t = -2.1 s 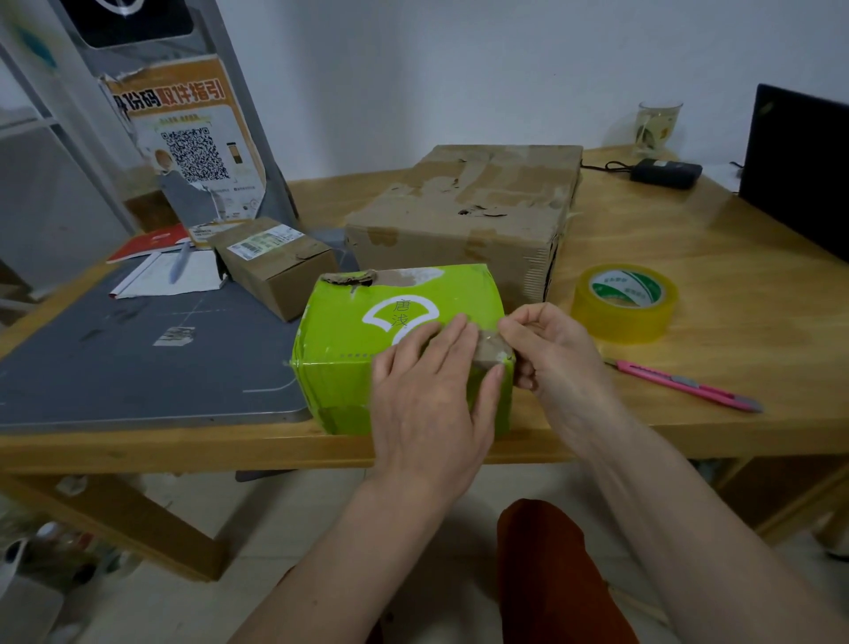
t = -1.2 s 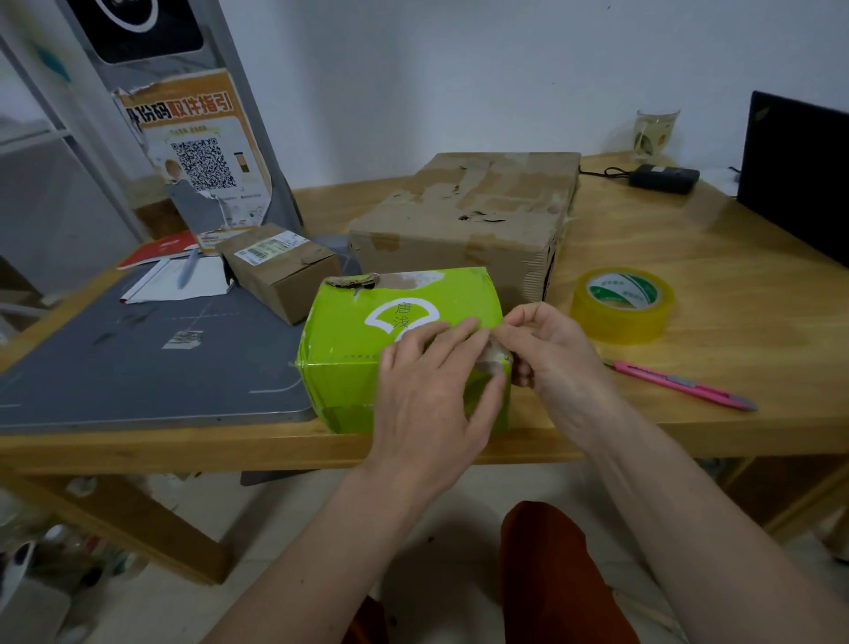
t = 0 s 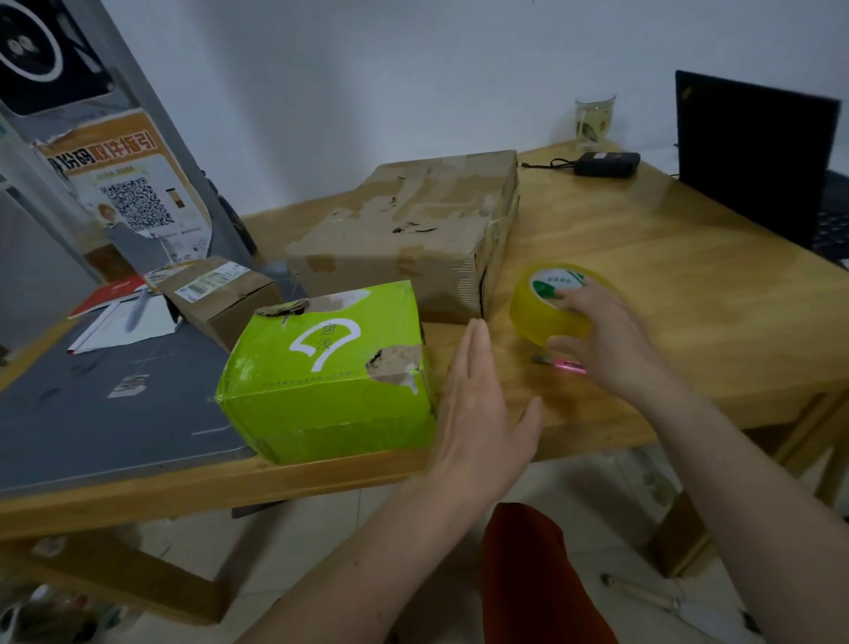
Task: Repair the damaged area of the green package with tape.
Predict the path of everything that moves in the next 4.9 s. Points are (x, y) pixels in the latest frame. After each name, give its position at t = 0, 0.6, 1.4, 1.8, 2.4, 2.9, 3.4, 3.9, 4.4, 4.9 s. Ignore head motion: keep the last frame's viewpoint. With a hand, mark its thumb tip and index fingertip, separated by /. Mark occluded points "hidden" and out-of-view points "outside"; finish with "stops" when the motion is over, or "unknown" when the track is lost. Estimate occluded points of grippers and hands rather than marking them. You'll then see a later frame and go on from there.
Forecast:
yellowish packing tape roll: (558, 304) (551, 300) (561, 266) (567, 272) (568, 288) stops
pink utility knife: (576, 368) (576, 368) (576, 368) (576, 368) (584, 353) (582, 338) (564, 325) (541, 326) (567, 323) (583, 357)
left hand: (539, 390)/(476, 310) (500, 331)/(501, 320) (563, 325)/(561, 323) (523, 302)/(530, 301) (489, 342)/(485, 326) (498, 357)/(488, 335) (499, 361)/(486, 337) (515, 364)/(505, 342) (507, 378)/(483, 347) (504, 379)/(497, 367)
right hand: (550, 339)/(559, 300) (544, 359)/(545, 309) (566, 328)/(582, 311) (564, 306)/(573, 274) (556, 362)/(574, 348) (575, 346)/(562, 340) (559, 329)/(552, 322) (544, 330)/(533, 325) (560, 325)/(553, 326) (542, 324)/(520, 283)

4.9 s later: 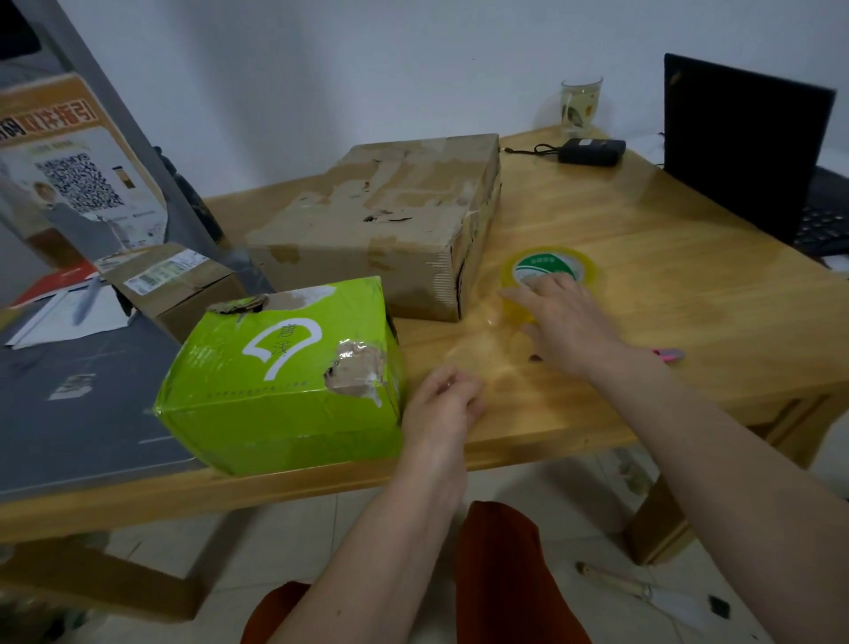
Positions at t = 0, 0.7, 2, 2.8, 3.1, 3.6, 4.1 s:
left hand: (480, 383)/(473, 372) (502, 434)/(482, 367) (323, 334)/(327, 359) (236, 353)/(201, 274) (394, 462)/(357, 364) (383, 462)/(347, 364) (379, 434)/(347, 361)
right hand: (522, 322)/(500, 278) (530, 314)/(491, 275) (364, 323)/(384, 345) (364, 333)/(386, 342) (380, 330)/(398, 320) (397, 337)/(404, 336) (377, 359)/(381, 322)

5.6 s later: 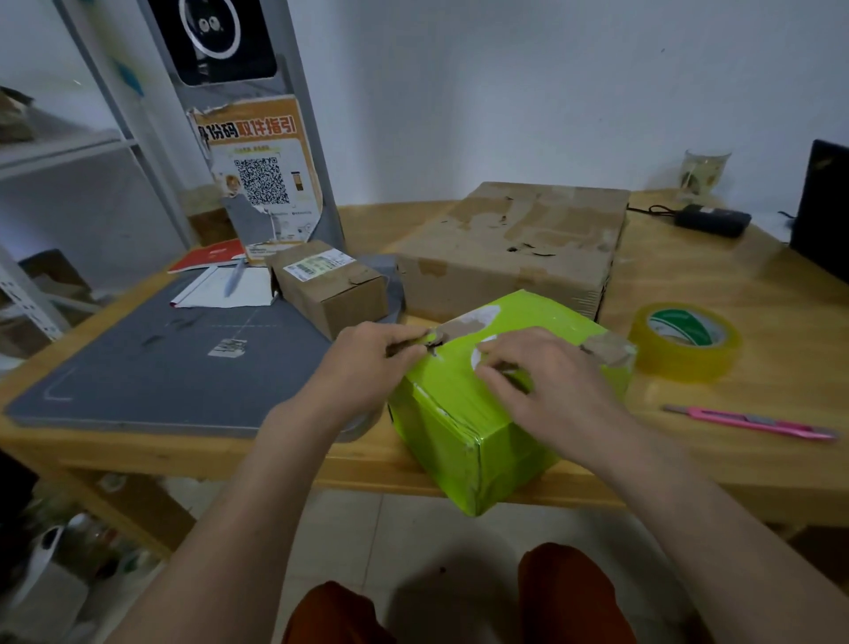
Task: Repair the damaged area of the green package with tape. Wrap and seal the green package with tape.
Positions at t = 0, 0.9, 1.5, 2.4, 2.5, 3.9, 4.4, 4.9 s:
green cardboard package: (501, 392) (502, 393) (502, 395) (503, 394) (502, 394) (501, 395) (484, 386) (484, 386)
left hand: (420, 342)/(429, 324) (415, 338)/(412, 350) (424, 348)/(431, 336) (418, 333)/(431, 330) (414, 331)/(427, 331) (435, 338)/(438, 308) (731, 414)/(700, 318) (701, 454)/(650, 388)
right hand: (478, 367)/(481, 373) (450, 349)/(439, 338) (455, 344)/(436, 335) (463, 336)/(454, 340) (463, 335)/(457, 340) (491, 318)/(473, 312) (691, 361)/(697, 335) (721, 382)/(702, 346)

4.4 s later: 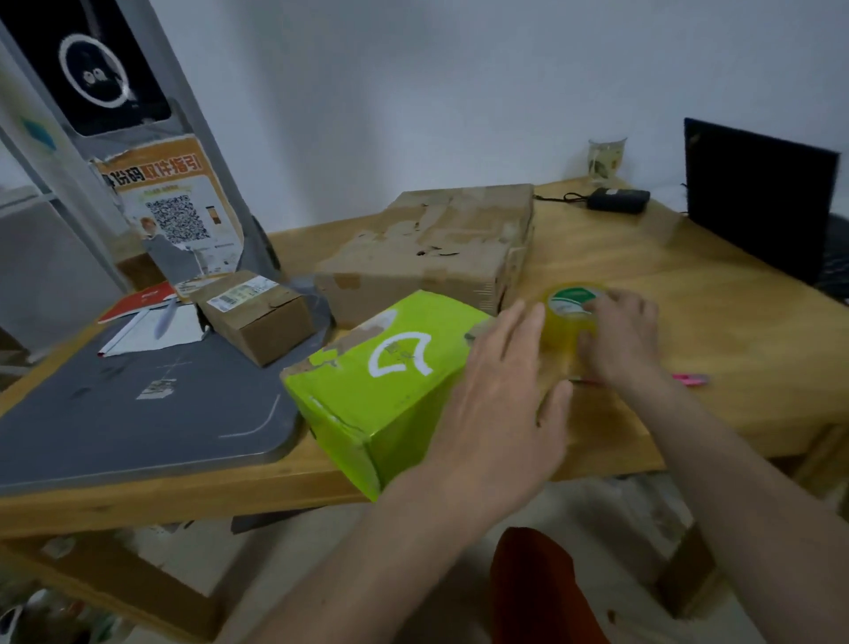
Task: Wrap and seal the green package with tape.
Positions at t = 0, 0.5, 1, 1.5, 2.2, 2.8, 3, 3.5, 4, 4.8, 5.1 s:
yellowish packing tape roll: (576, 315) (583, 318) (620, 296) (604, 314) (540, 390) (564, 416) (570, 411) (540, 409) (515, 416) stops
left hand: (566, 374)/(538, 294) (589, 415)/(546, 362) (544, 337)/(492, 262) (535, 341)/(549, 282) (485, 325)/(551, 351) (575, 450)/(571, 383) (581, 460)/(561, 392) (558, 472)/(546, 403) (542, 482)/(526, 404) (543, 487)/(531, 406) (549, 492)/(541, 408)
right hand: (583, 332)/(587, 308) (614, 347)/(595, 317) (633, 348)/(630, 321) (635, 363)/(632, 335) (547, 468)/(563, 434) (585, 369)/(544, 389) (553, 389)/(539, 383) (519, 429)/(512, 383) (504, 455)/(477, 412) (500, 458)/(474, 409) (523, 485)/(474, 422)

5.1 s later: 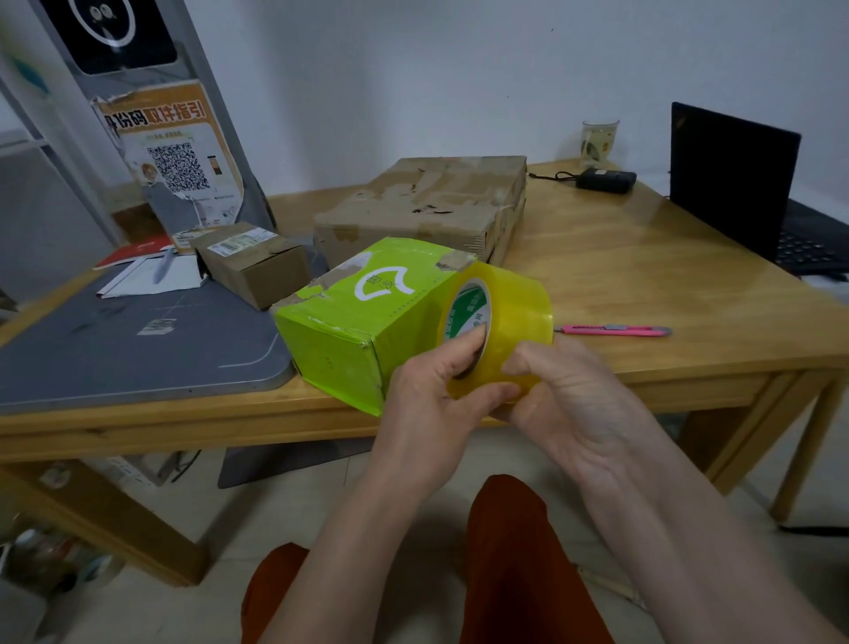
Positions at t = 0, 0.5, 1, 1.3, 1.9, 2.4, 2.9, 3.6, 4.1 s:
yellowish packing tape roll: (496, 329) (488, 325) (490, 327) (490, 332) (508, 329) (514, 329) (518, 332) (515, 345) (511, 338)
left hand: (519, 387)/(517, 321) (503, 387)/(509, 320) (496, 384)/(502, 325) (489, 367)/(468, 298) (467, 334)/(470, 324) (466, 331)/(473, 319) (458, 338)/(460, 334) (456, 344)/(454, 351) (490, 358)/(481, 359)
right hand: (497, 377)/(459, 332) (478, 349)/(456, 320) (472, 347)/(450, 327) (488, 335)/(454, 317) (497, 340)/(478, 313) (496, 342)/(481, 316) (488, 348)/(478, 327) (485, 358)/(477, 342) (497, 348)/(495, 339)

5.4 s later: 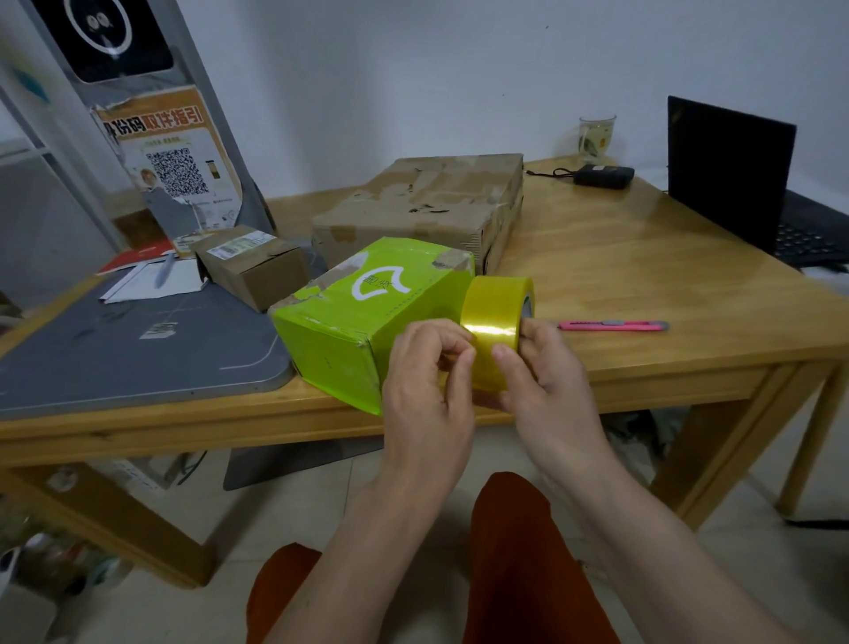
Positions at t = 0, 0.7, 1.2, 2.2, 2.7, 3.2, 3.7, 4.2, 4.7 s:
yellowish packing tape roll: (497, 329) (487, 334) (493, 338) (523, 358) (565, 372) (575, 345) (612, 279) (575, 270) (561, 273)
left hand: (460, 349)/(467, 352) (471, 362)/(460, 344) (482, 335)/(476, 339) (485, 286)/(494, 286) (512, 300)/(493, 295) (518, 276)/(524, 262) (512, 248)/(511, 237) (510, 273)/(517, 259) (496, 324)/(497, 299)
right hand: (493, 345)/(491, 330) (489, 345)/(485, 328) (486, 370)/(486, 335) (503, 358)/(510, 368) (536, 365)/(546, 369) (551, 351)/(572, 358) (592, 273)/(603, 266) (568, 277)/(567, 249) (564, 294)/(569, 270)

